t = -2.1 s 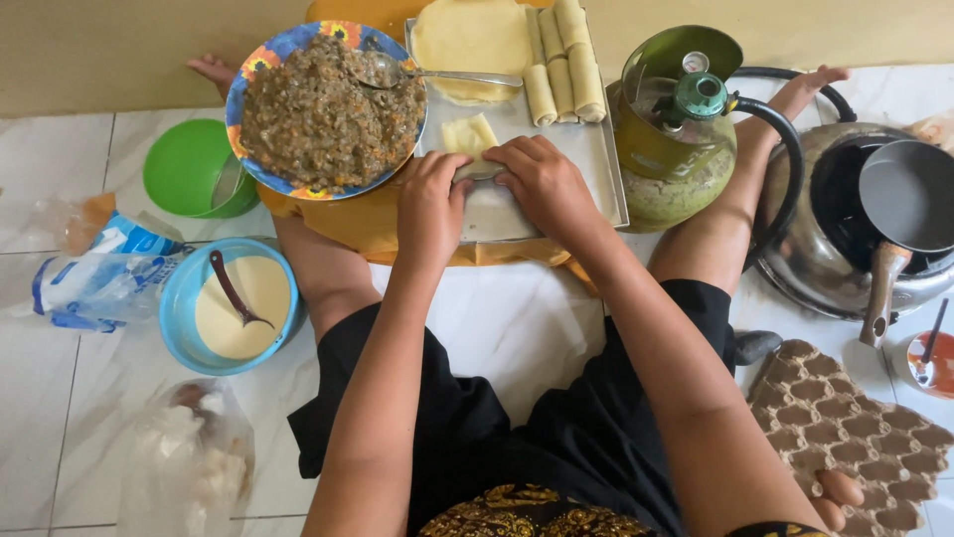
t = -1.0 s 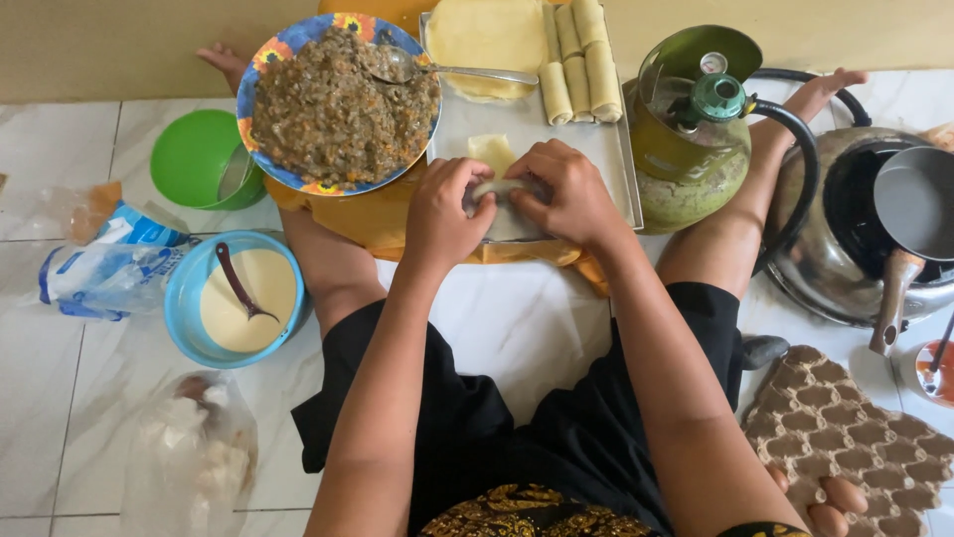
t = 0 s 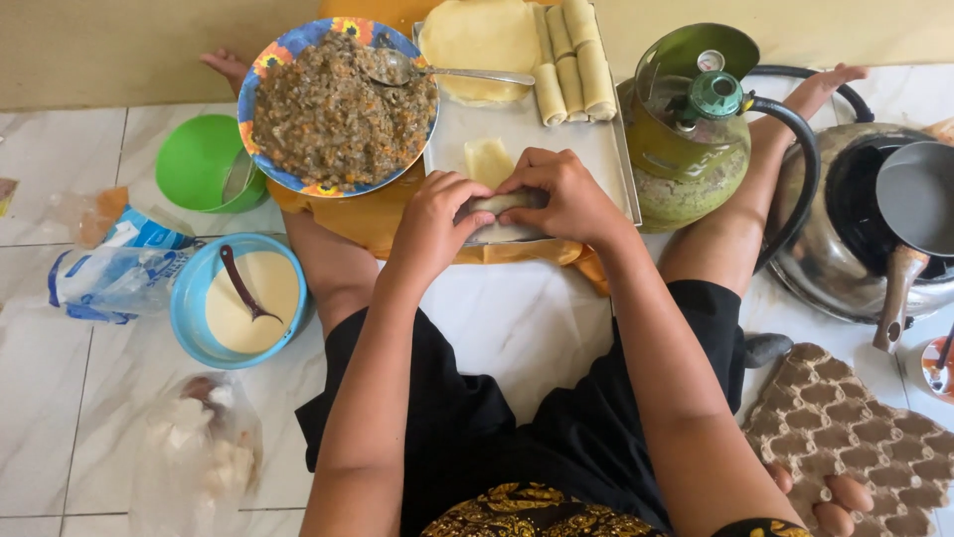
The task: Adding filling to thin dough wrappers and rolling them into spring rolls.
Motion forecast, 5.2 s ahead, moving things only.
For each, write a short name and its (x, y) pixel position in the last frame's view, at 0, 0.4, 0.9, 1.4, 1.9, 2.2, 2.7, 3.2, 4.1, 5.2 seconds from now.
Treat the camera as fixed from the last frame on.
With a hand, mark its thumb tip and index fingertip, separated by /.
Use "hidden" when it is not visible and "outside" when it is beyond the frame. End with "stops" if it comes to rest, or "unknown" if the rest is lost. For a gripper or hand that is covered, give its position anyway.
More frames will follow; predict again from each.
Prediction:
left hand: (491, 219)/(491, 199) (495, 218)/(492, 200) (480, 164)/(473, 139) (477, 147)/(472, 140) (471, 144)/(465, 138) (465, 145)/(459, 136) (482, 217)/(486, 191) (481, 221)/(486, 200) (481, 203)/(484, 198) (480, 215)/(480, 191)
right hand: (504, 221)/(503, 197) (506, 226)/(506, 194) (514, 164)/(500, 148) (516, 155)/(513, 128) (515, 150)/(518, 132) (518, 146)/(522, 133) (511, 215)/(510, 190) (506, 219)/(509, 197) (507, 221)/(510, 201) (513, 221)/(513, 193)

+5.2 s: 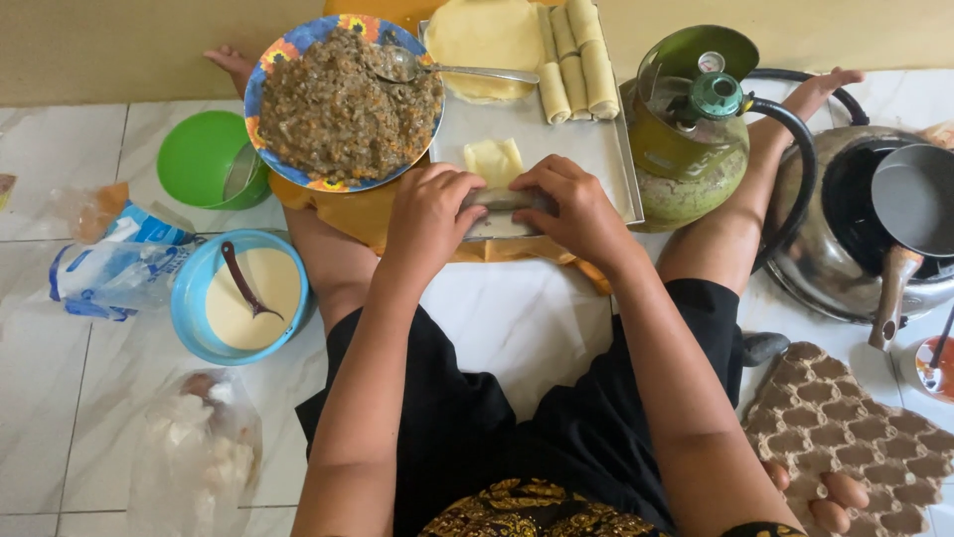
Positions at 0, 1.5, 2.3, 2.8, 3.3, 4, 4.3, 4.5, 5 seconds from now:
left hand: (482, 212)/(483, 188) (500, 196)/(493, 173) (494, 202)/(491, 171) (484, 200)/(485, 174) (488, 206)/(478, 173) (481, 195)/(473, 168) (480, 191)/(469, 164) (478, 194)/(469, 168) (487, 201)/(482, 177)
right hand: (516, 218)/(516, 191) (513, 201)/(507, 166) (508, 207)/(503, 173) (508, 207)/(508, 176) (518, 203)/(508, 172) (518, 200)/(512, 173) (517, 192)/(519, 164) (515, 193)/(516, 166) (514, 198)/(514, 173)

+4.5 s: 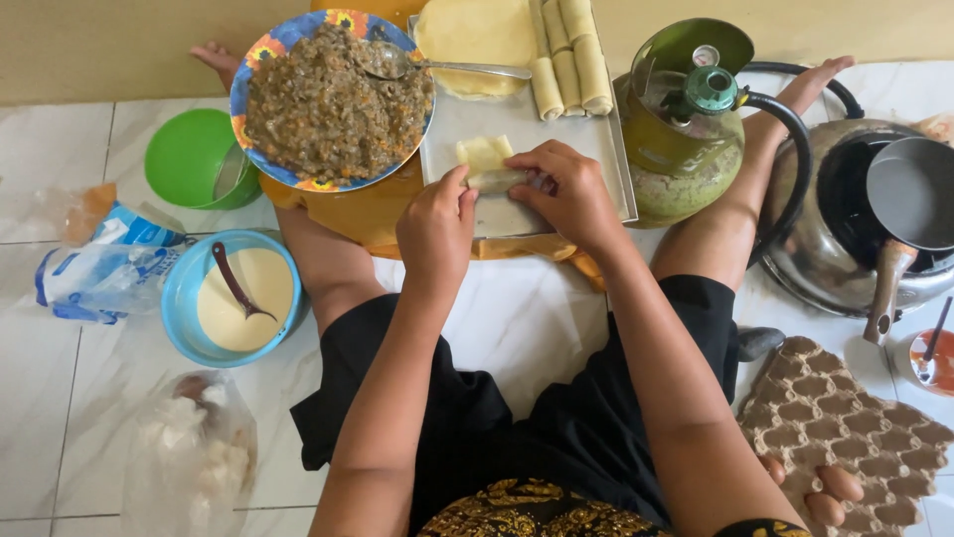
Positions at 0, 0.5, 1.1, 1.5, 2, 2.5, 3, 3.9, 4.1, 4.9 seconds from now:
filled spring roll in thin pale wrapper: (490, 170) (489, 172) (489, 167) (491, 159) (489, 175) (490, 198) (496, 199) (497, 199) stops
left hand: (472, 194)/(463, 169) (481, 201)/(476, 178) (469, 181)/(471, 168) (477, 183)/(469, 159) (473, 197)/(469, 179) (470, 214)/(469, 187) (482, 206)/(489, 189) (494, 207)/(487, 193) (490, 200)/(479, 196) (483, 205)/(482, 189)
right hand: (509, 194)/(509, 166) (509, 198)/(508, 173) (509, 194)/(509, 164) (507, 184)/(504, 148) (508, 194)/(508, 169) (502, 223)/(501, 184) (506, 217)/(510, 195) (506, 216)/(509, 196) (508, 203)/(506, 192) (506, 211)/(505, 181)

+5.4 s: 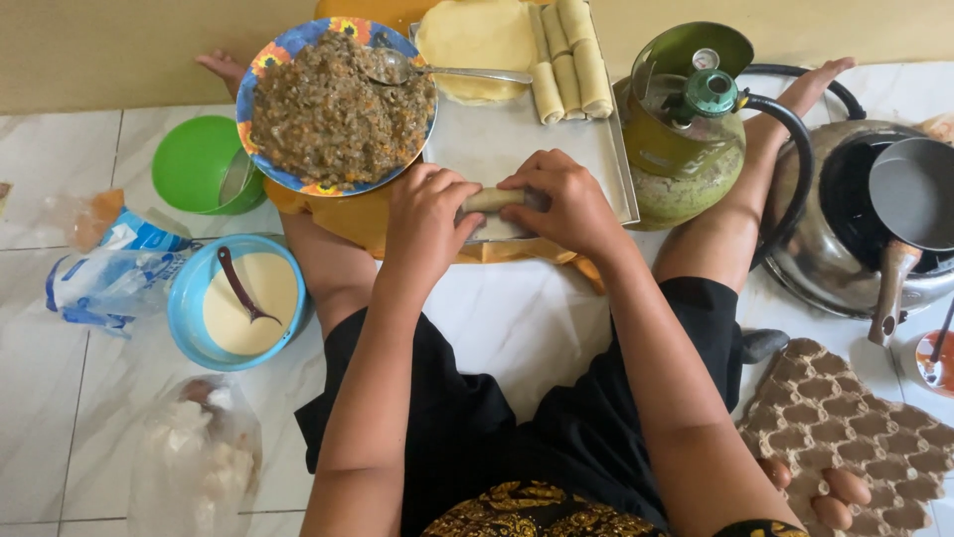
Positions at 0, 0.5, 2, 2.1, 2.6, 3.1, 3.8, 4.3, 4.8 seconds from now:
filled spring roll in thin pale wrapper: (496, 198) (495, 177) (498, 180) (498, 181) (505, 185) (504, 175) (506, 176) (505, 181) (504, 184)
left hand: (479, 219)/(480, 191) (473, 196)/(471, 164) (488, 191)/(487, 172) (490, 196)/(491, 166) (494, 198)/(494, 175) (484, 178)/(490, 147) (486, 188)/(500, 151) (498, 196)/(500, 163) (504, 207)/(495, 169)
right hand: (505, 215)/(509, 189) (506, 189)/(505, 153) (516, 185)/(505, 169) (513, 186)/(507, 171) (511, 201)/(511, 178) (510, 192)/(511, 154) (514, 195)/(513, 161) (523, 198)/(514, 170) (517, 204)/(512, 165)

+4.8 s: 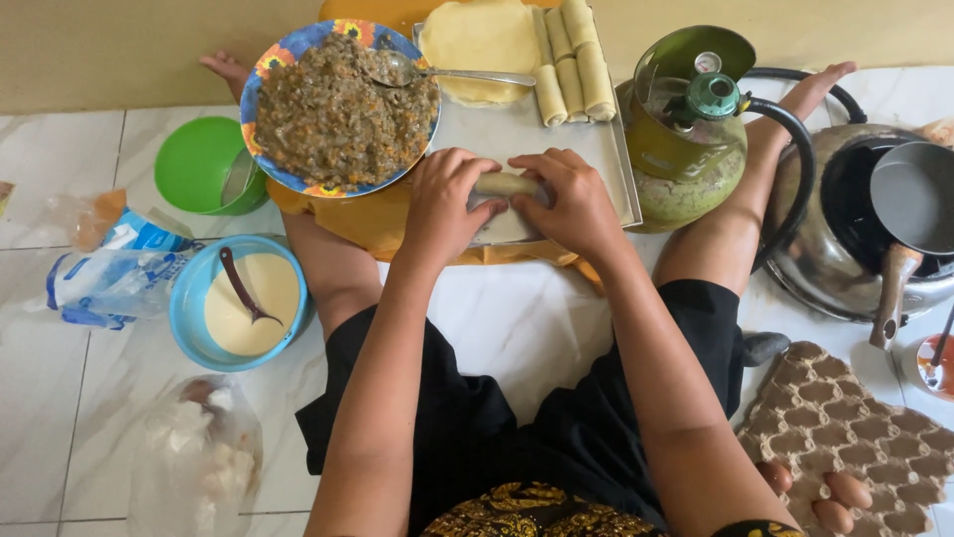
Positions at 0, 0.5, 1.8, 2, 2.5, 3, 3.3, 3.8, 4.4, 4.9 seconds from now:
left hand: (506, 207)/(498, 170) (491, 192)/(501, 153) (502, 206)/(496, 165) (505, 207)/(501, 175) (503, 205)/(504, 177) (501, 204)/(498, 179) (510, 207)/(498, 180) (510, 201)/(504, 169) (502, 187)/(501, 167) (495, 182)/(493, 170)

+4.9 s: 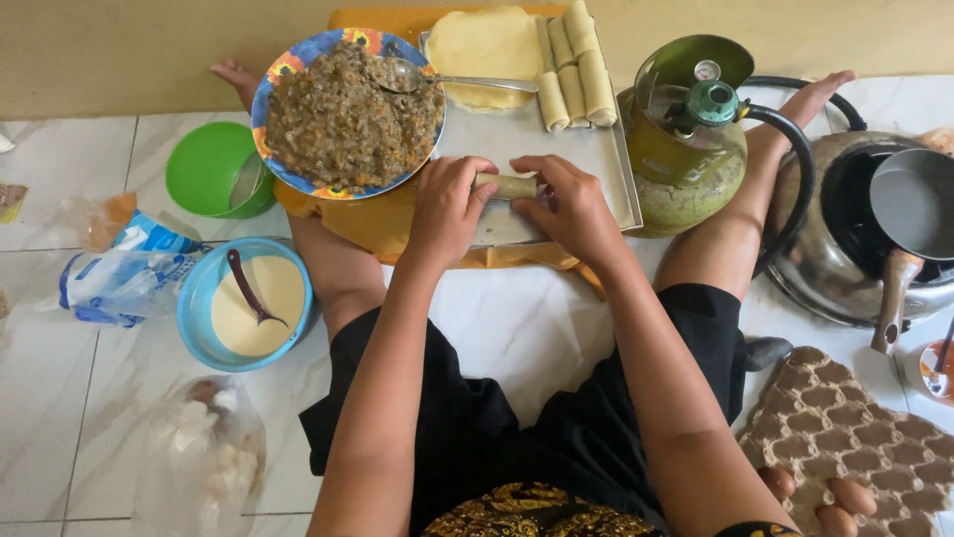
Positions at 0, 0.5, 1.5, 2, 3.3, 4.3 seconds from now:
left hand: (497, 185)/(495, 173) (500, 188)/(494, 172) (499, 193)/(498, 180) (508, 200)/(500, 180) stops

